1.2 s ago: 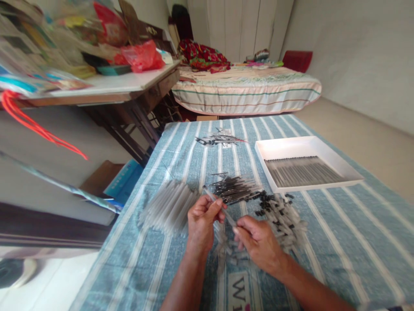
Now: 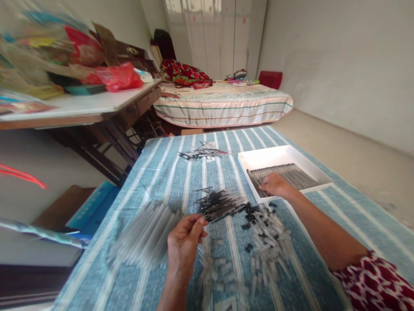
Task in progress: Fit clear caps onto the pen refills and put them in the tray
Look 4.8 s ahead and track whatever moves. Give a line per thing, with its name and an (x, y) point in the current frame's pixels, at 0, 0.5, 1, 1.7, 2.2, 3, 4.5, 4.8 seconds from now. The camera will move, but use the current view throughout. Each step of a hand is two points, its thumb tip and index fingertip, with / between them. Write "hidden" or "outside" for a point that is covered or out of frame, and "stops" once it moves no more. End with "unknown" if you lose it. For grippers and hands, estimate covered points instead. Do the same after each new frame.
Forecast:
left hand: (205, 219)/(204, 218) (206, 220)/(204, 219) (180, 218)/(179, 216) (186, 230)/(185, 233) (185, 232)/(188, 235) (203, 227)/(205, 227) (203, 228)/(203, 223) (208, 229)/(205, 213)
right hand: (260, 187)/(265, 194) (259, 185)/(265, 192) (261, 185)/(266, 192) (246, 216)/(259, 228) (229, 228)/(231, 231) (232, 208)/(230, 208) (249, 232)/(250, 237) (253, 252)/(256, 255)

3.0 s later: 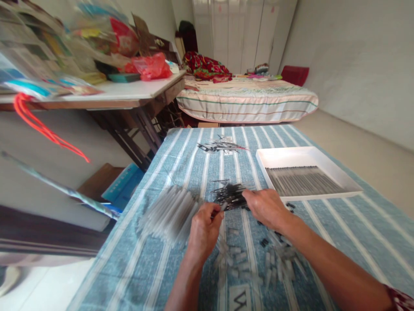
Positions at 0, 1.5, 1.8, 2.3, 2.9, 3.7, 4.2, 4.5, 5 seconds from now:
translucent grey pen: (217, 212) (222, 209) (225, 209) (238, 220) (241, 224) (247, 230) stops
small black pen tip: hidden hidden (264, 242) (260, 220) (250, 216) (256, 224) (256, 228) (254, 228) hidden
left hand: (221, 213)/(222, 213) (225, 212)/(225, 207) (229, 214)/(227, 199) (241, 224)/(243, 211) (247, 228)/(250, 216) (252, 235)/(257, 229) (252, 238)/(260, 233) (251, 238)/(258, 235) (252, 238)/(257, 236)
right hand: (250, 199)/(247, 199) (265, 225)/(264, 230) (267, 244)/(270, 247) (258, 226)/(260, 224) (253, 218)/(253, 215) (256, 229)/(257, 227) (260, 231)/(259, 236) (257, 231)/(257, 238) (256, 226)/(263, 240)

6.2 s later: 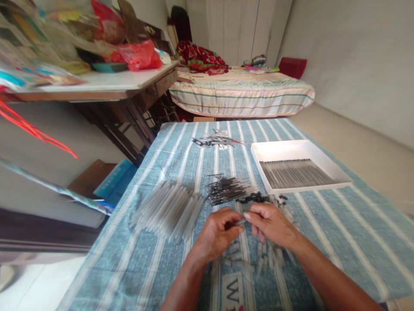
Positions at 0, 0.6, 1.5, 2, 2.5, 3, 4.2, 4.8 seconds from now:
translucent grey pen: (239, 222) (227, 209) (198, 202) (211, 211) (211, 213) (212, 211) (270, 174) (269, 174)
left hand: (240, 227)/(244, 227) (231, 213)/(230, 215) (201, 196)/(197, 195) (207, 198)/(203, 198) (207, 198)/(205, 201) (211, 199)/(209, 202) (207, 197)/(205, 195) (203, 196)/(200, 194)
right hand: (244, 215)/(254, 227) (253, 204)/(259, 214) (231, 231)/(233, 231) (229, 234)/(234, 234) (229, 229)/(233, 236) (226, 232)/(232, 238) (273, 179)/(274, 181) (273, 177)/(273, 180)

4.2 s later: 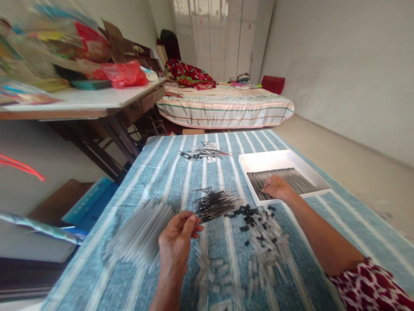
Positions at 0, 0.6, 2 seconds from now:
left hand: (195, 216)/(193, 214) (190, 216)/(188, 214) (190, 221)/(190, 224)
right hand: (263, 191)/(264, 192) (263, 189)/(263, 191) (236, 259)/(239, 265)

